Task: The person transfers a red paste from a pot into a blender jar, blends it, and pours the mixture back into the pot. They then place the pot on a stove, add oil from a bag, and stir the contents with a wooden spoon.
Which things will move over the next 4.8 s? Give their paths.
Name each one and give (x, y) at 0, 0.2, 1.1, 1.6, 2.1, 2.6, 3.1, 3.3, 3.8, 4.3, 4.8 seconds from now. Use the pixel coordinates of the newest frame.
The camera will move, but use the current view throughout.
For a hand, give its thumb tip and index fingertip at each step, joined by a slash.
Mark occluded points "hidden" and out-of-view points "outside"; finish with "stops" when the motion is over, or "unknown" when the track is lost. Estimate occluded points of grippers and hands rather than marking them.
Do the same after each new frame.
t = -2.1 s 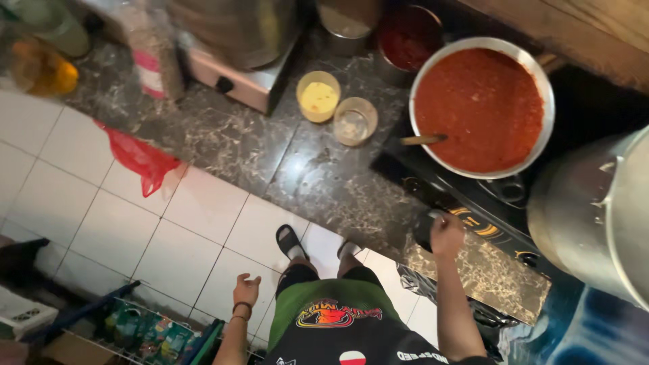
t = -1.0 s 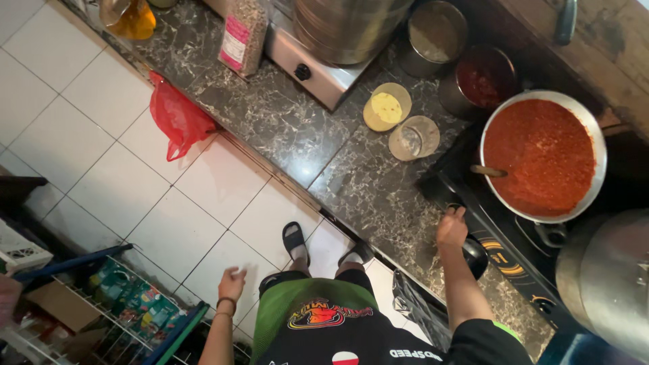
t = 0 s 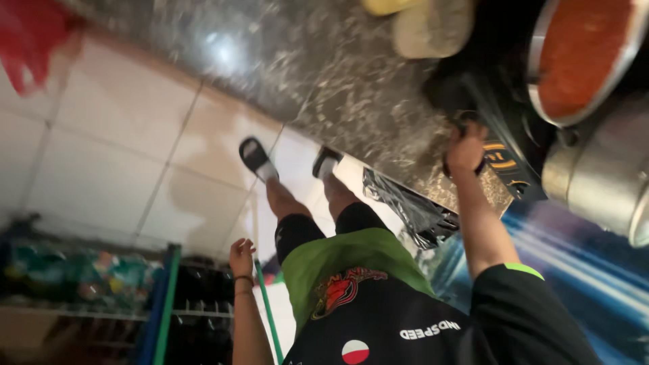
wooden spoon: (533, 78) (533, 78) (533, 78) (533, 78) (533, 78) (533, 78) (533, 78) (533, 78) (536, 82) outside (532, 117)
left hand: (249, 230)/(244, 226) (248, 241)/(247, 241) (250, 233)/(250, 232) (244, 242)/(244, 241) (253, 240)/(252, 239) (275, 279)/(270, 275) (246, 251)/(236, 248) (246, 245)/(234, 243) (286, 241)/(279, 242) (285, 222)/(276, 225) (262, 235)/(262, 243)
right hand: (455, 128)/(466, 121) (463, 126)/(473, 119) (463, 123)/(474, 122) (467, 124)/(475, 126) (465, 123)/(472, 124) (457, 133)/(472, 138) (464, 120)/(471, 127) (463, 120)/(467, 126) (531, 84)/(560, 79) outside (567, 128)/(577, 111)

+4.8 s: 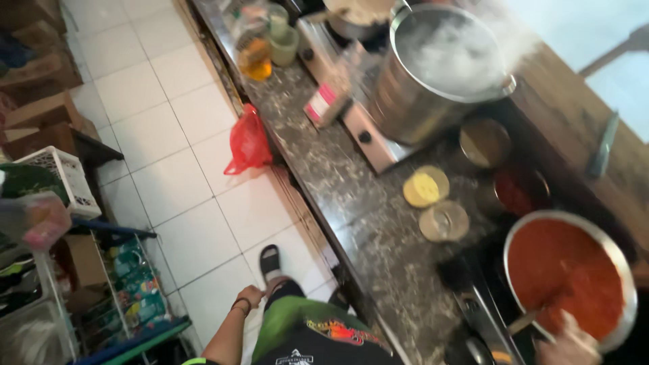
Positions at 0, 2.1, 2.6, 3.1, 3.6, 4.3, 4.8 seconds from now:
clear Minyakita cooking oil pouch: hidden (184, 16) (370, 155) (582, 348) (601, 364) (580, 311) (609, 292)
left hand: (269, 289)/(264, 299) (124, 184)/(129, 193) (176, 219)/(176, 225) (268, 215)/(267, 219) (268, 242)/(263, 250) (281, 238)/(277, 240) (276, 243)/(271, 249)
right hand: (539, 317)/(545, 304) (210, 18)/(210, 18) (394, 175)/(419, 172) outside outside (623, 277)/(628, 289) outside

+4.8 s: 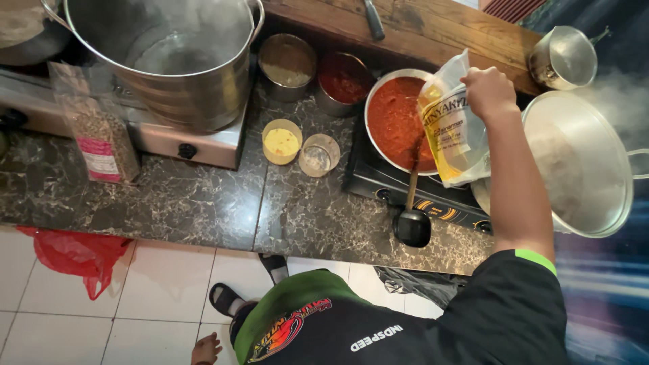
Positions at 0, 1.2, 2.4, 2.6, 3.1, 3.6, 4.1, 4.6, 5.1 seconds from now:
clear Minyakita cooking oil pouch: (453, 124) (491, 181) (439, 143) (439, 126) (472, 120) (485, 181) (450, 168) (449, 152) (149, 194)
left hand: (221, 317)/(221, 322) (211, 295)/(209, 300) (220, 303)/(221, 308) (220, 308)/(220, 313) (223, 310)/(226, 313) (222, 290)/(221, 294) (214, 303)/(215, 309) (200, 306)/(201, 314) (150, 345)/(160, 353)
right hand: (464, 80)/(471, 82) (507, 137)/(514, 142) (442, 101)/(445, 102) (443, 81)/(447, 82) (486, 71)/(493, 75) (498, 137)/(505, 141) (487, 148)/(489, 152) (475, 167)/(481, 170) (123, 187)/(150, 182)

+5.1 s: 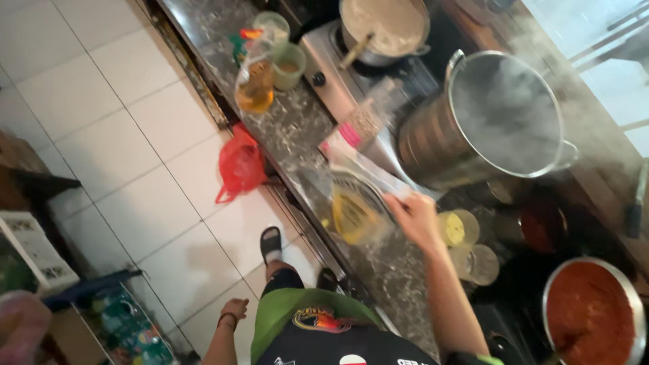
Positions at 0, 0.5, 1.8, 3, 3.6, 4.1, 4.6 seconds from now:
wooden spoon: (561, 352) (561, 352) outside outside (604, 362) outside outside
clear Minyakita cooking oil pouch: (362, 198) (300, 105) stops
left hand: (256, 288)/(253, 298) (215, 236)/(211, 243) (320, 300)/(309, 298) (317, 301)/(309, 302) (314, 314)/(307, 318) (315, 305)/(308, 313) (287, 323)/(281, 326)
right hand: (385, 197)/(397, 206) (311, 145)/(320, 138) outside outside outside outside outside

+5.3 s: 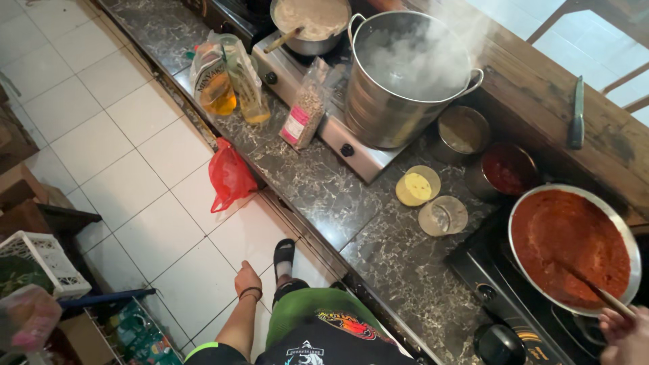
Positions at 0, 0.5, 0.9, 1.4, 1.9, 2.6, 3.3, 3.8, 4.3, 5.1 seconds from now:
wooden spoon: (596, 290) (626, 302) outside (606, 265) outside outside (614, 261) (643, 321) (617, 296) (583, 283)
left hand: (250, 271)/(247, 267) (267, 275)/(264, 279) (268, 281)/(261, 276) (276, 286)/(268, 280) (293, 275)/(287, 270) (290, 284)/(286, 283) (291, 285)/(287, 287) (303, 278)/(303, 278) (325, 243)/(321, 232) (354, 266)/(359, 254)

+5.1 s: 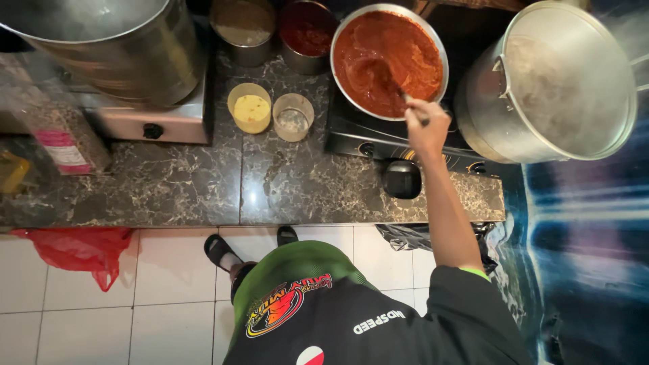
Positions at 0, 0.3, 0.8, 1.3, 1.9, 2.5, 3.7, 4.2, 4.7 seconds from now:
wooden spoon: (402, 94) (434, 84) (373, 100) (405, 69) (453, 96) (421, 84) (391, 82) (431, 101) (395, 97)
left hand: (212, 258)/(205, 246) (224, 255)/(217, 241) (225, 253)/(218, 238) (202, 269)/(192, 250) (232, 238)/(222, 221) (214, 273)/(195, 264) (187, 222)/(178, 212) (190, 205)/(185, 193) (194, 196)/(191, 182)
right hand: (408, 112)/(409, 103) (445, 117)/(444, 106) (374, 124)/(371, 115) (413, 69)/(415, 64) (454, 113)/(457, 104) (428, 94)/(429, 86) (405, 94)/(406, 92) (434, 116)/(440, 115) (409, 102)/(408, 100)

